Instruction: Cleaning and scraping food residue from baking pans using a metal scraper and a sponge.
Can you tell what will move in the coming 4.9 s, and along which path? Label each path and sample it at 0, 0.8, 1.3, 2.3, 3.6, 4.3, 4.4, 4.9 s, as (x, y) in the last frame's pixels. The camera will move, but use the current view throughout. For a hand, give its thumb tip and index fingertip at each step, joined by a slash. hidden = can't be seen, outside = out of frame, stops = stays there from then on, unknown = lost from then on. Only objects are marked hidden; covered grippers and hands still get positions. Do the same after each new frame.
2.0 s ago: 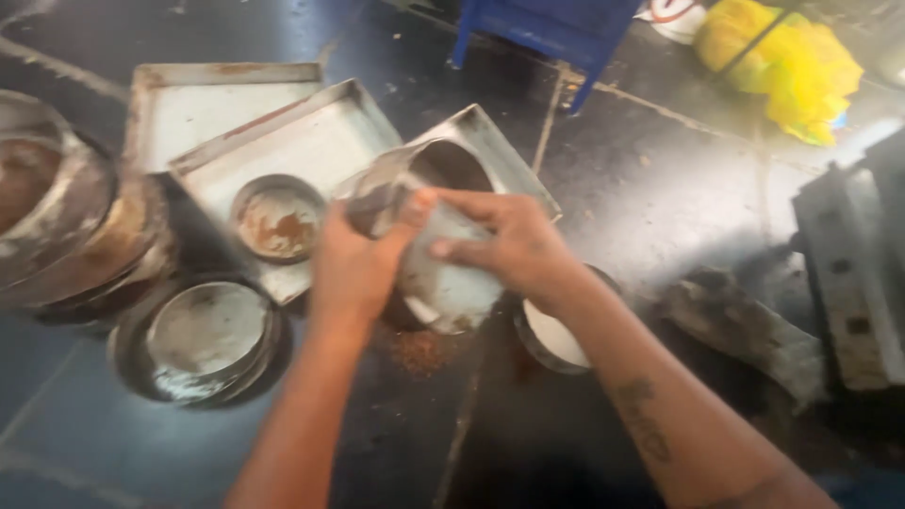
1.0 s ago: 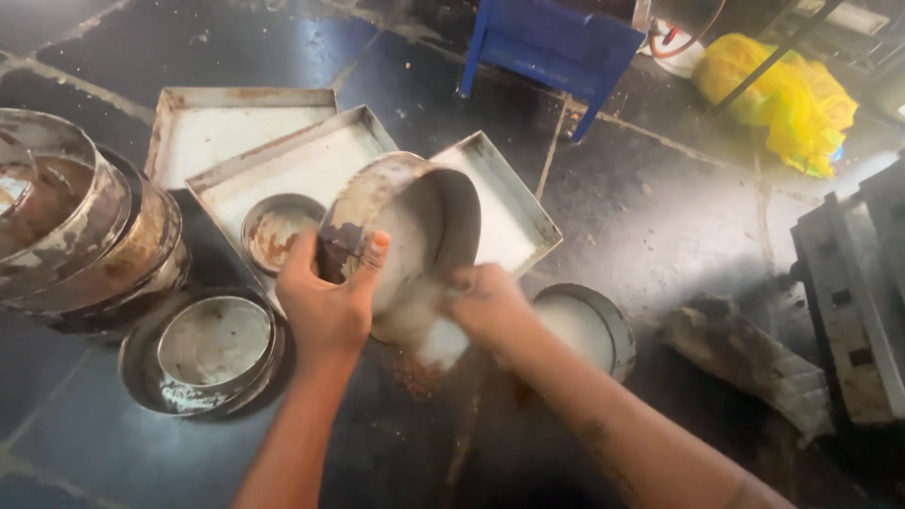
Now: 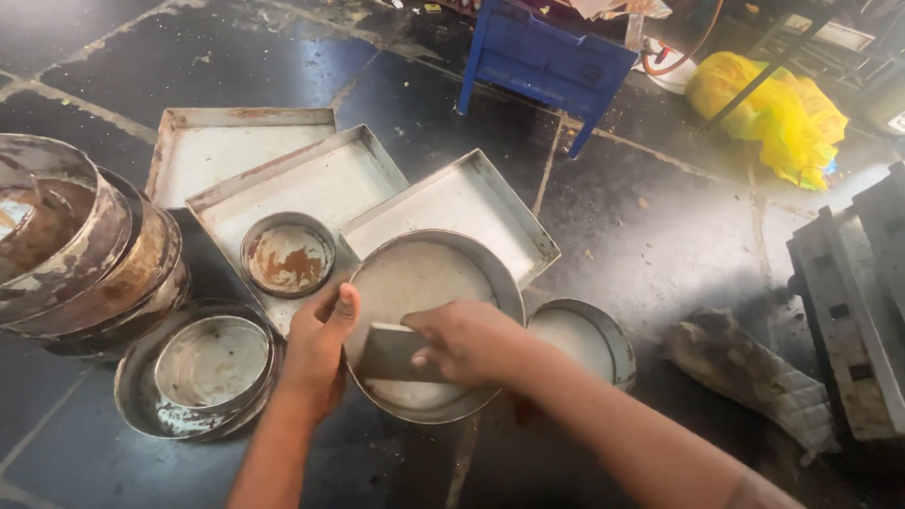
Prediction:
round metal cake pan: (431, 325) (441, 349) (424, 339) (355, 349) (369, 409) (340, 392) (346, 387) (341, 362)
flat rectangular metal scraper: (397, 353) (420, 328) (416, 370) (473, 278) (424, 346) (390, 327) (388, 342) (371, 353)
left hand: (348, 292)/(362, 274) (356, 298)/(374, 275) (351, 290)/(356, 267) (348, 309)/(281, 300) (307, 420)/(343, 413) (334, 373)/(351, 374) (344, 371)/(348, 365) (372, 375)/(370, 367)
right hand: (420, 354)/(413, 325) (411, 325)/(421, 293) (431, 356)/(411, 340) (466, 289)/(485, 270) (425, 328)/(441, 316) (398, 326)/(421, 315) (407, 343)/(420, 328) (384, 374)/(397, 347)

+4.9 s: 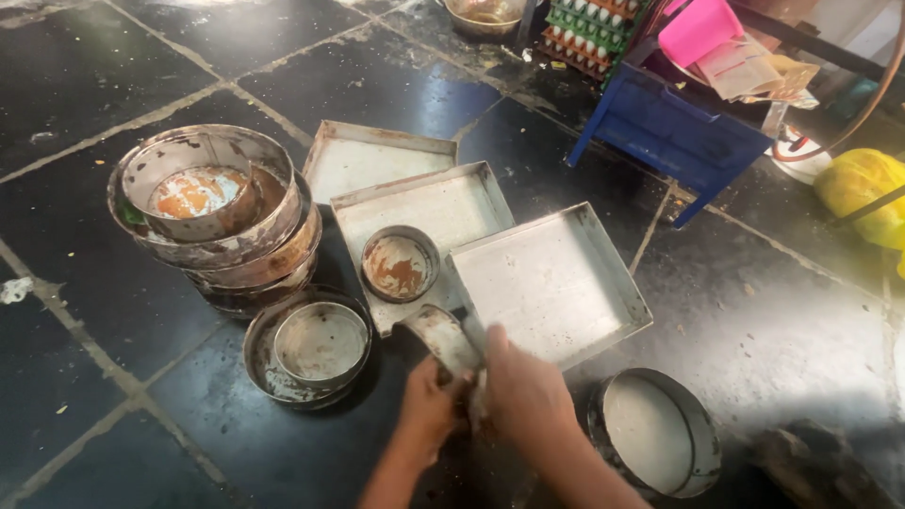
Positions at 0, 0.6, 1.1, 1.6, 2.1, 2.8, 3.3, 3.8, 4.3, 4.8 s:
round metal cake pan: (445, 356) (469, 367) (473, 354) (468, 360) (473, 347) (477, 349) (472, 349) (480, 356) (477, 346) (463, 337)
flat rectangular metal scraper: (478, 353) (489, 305) (500, 299) (482, 319) (508, 303) (488, 303) (497, 331) (508, 304) (501, 281) (494, 332)
left hand: (471, 374)/(469, 368) (511, 408)/(505, 387) (507, 415)/(499, 407) (456, 314)/(471, 316) (490, 332)/(496, 329) (489, 338)/(498, 336) (477, 329)/(491, 331) (497, 351)/(489, 330) (508, 382)/(503, 354) (501, 373)/(494, 346)
right hand: (487, 375)/(502, 354) (500, 316)/(515, 307) (501, 316)/(518, 306) (489, 318)/(504, 307) (508, 297)/(522, 291) (494, 301)/(513, 300) (504, 319)/(527, 315) (519, 310)/(538, 298) (503, 290)/(522, 286) (497, 312)/(519, 307)

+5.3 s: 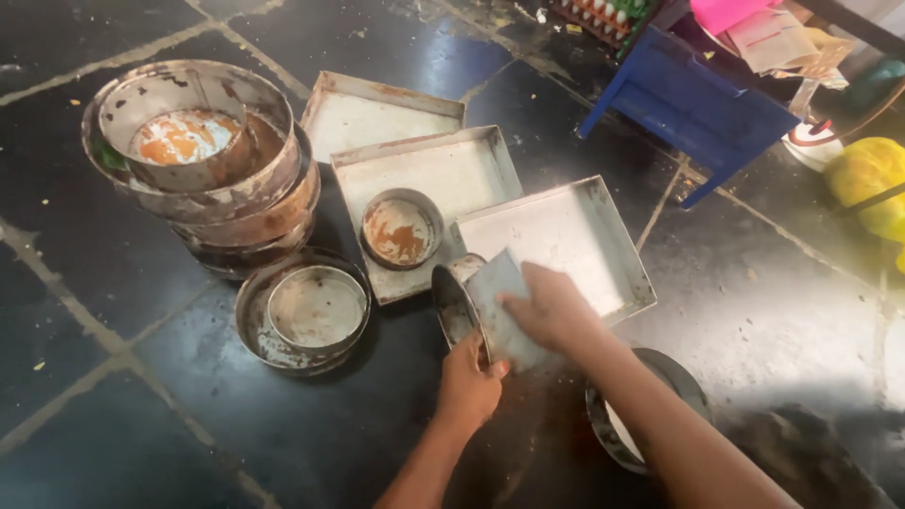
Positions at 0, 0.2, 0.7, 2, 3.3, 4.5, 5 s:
round metal cake pan: (464, 308) (478, 313) (479, 310) (477, 322) (487, 328) (482, 305) (476, 299)
flat rectangular metal scraper: (505, 308) (524, 279) (518, 260) (505, 305) (492, 270) (500, 235) (509, 236)
left hand: (507, 361)/(498, 328) (504, 363)/(498, 337) (507, 357)/(500, 337) (490, 318)/(498, 309) (476, 283)/(478, 285) (505, 328)/(501, 305) (507, 333)/(501, 306)
right hand: (510, 288)/(531, 278) (522, 273)/(544, 268) (520, 277)/(538, 272) (514, 310)/(532, 299) (501, 280)/(521, 272) (501, 248)/(518, 239) (509, 241)/(532, 235)

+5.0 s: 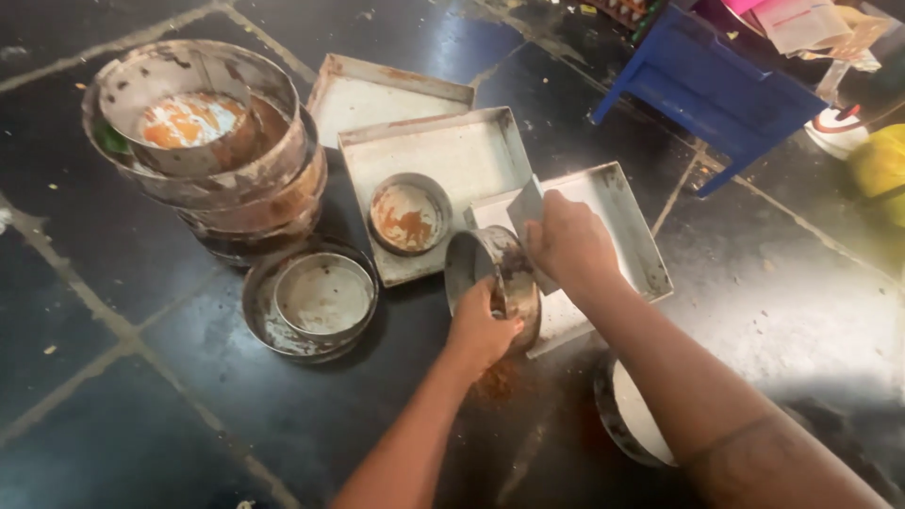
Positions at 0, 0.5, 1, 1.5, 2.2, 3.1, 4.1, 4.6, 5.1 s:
round metal cake pan: (493, 287) (494, 312) (497, 306) (501, 317) (504, 321) (502, 311) stops
flat rectangular metal scraper: (529, 223) (511, 264) (535, 290) (549, 286) (557, 255) (550, 293) (553, 282) (553, 323) (552, 335)
left hand: (524, 322)/(519, 295) (477, 257)/(478, 259) (480, 260)/(478, 267) (489, 266)/(486, 275) (499, 277)/(498, 283) (485, 257)/(490, 264) stops
right hand: (529, 228)/(552, 222) (516, 271)/(532, 253) (538, 296)/(542, 270) (539, 288)/(566, 264) (543, 254)/(577, 241) (538, 291)/(569, 277) (535, 281)/(564, 270) (547, 318)/(560, 290) (548, 324)/(568, 290)

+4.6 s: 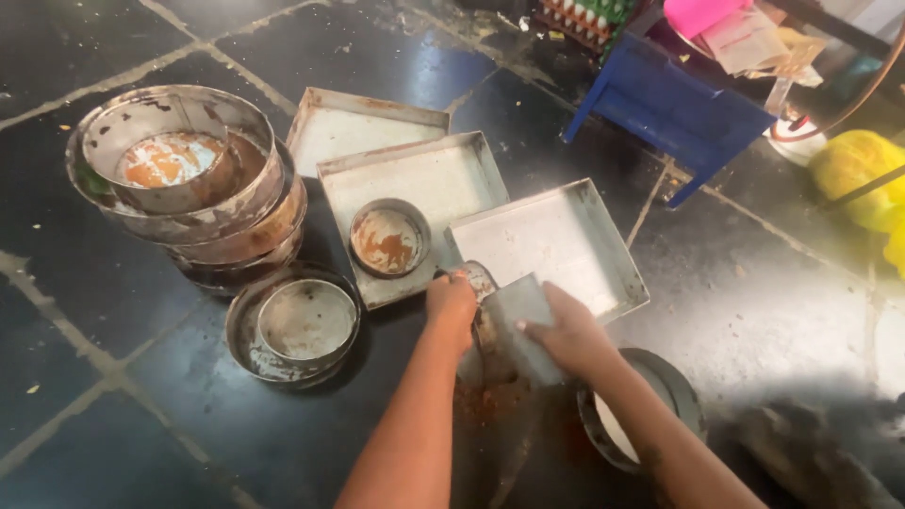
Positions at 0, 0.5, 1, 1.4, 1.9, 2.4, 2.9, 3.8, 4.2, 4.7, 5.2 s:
round metal cake pan: (478, 325) (477, 320) (477, 322) (479, 324) (490, 325) (496, 324) (497, 323) (498, 328) (496, 333) stops
flat rectangular metal scraper: (526, 329) (526, 341) (497, 318) (534, 334) (519, 299) (535, 298) (537, 303) (504, 273) (524, 286) (533, 279) (521, 298)
left hand: (461, 269)/(469, 273) (459, 267)/(470, 271) (459, 267)/(471, 267) (465, 273)/(473, 274) (467, 275)/(473, 283) (470, 275)/(478, 289) (468, 276)/(475, 288) (471, 283)/(482, 293) (469, 283)/(486, 292) stops
right hand: (520, 325)/(531, 297) (521, 330)/(540, 297) (505, 329)/(521, 305) (523, 317)/(530, 305) (532, 308)/(548, 291) (536, 306)/(547, 283) (536, 305)/(546, 283) (515, 290)/(518, 267) (519, 285)/(533, 269) (524, 276)/(542, 263) (519, 287)/(532, 265)

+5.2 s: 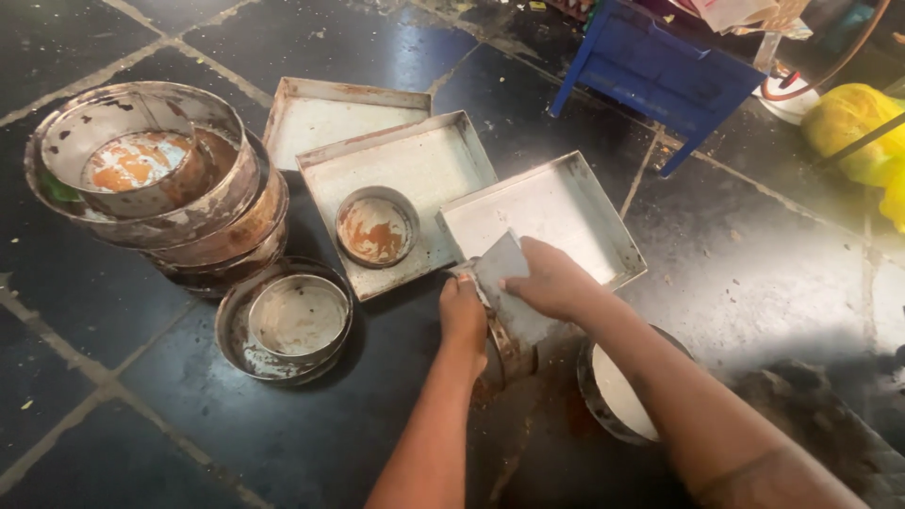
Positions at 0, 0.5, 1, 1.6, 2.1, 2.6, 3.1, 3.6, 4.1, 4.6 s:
round metal cake pan: (495, 328) (475, 292) (473, 312) (448, 307) (579, 298) (611, 334) (667, 367) stops
flat rectangular metal scraper: (515, 287) (515, 253) (661, 184) (493, 298) (679, 261) (682, 294) (681, 293) (592, 267) (564, 288) (563, 279)
left hand: (465, 277)/(483, 278) (497, 306)/(496, 290) (456, 284)/(471, 280) (395, 269)/(417, 274) (615, 366)/(627, 334) (614, 395)/(615, 393) (501, 287)/(489, 265) (285, 333)/(247, 331) (126, 206)/(56, 206) (119, 164)/(42, 160)
right hand: (511, 276)/(524, 252) (513, 256)/(528, 230) (638, 199)/(681, 163) (522, 281)/(534, 258) (679, 254)/(703, 246) (683, 298)/(699, 292) (687, 290)/(700, 285) (599, 274)/(612, 261) (571, 293)/(583, 276) (571, 288)/(584, 272)

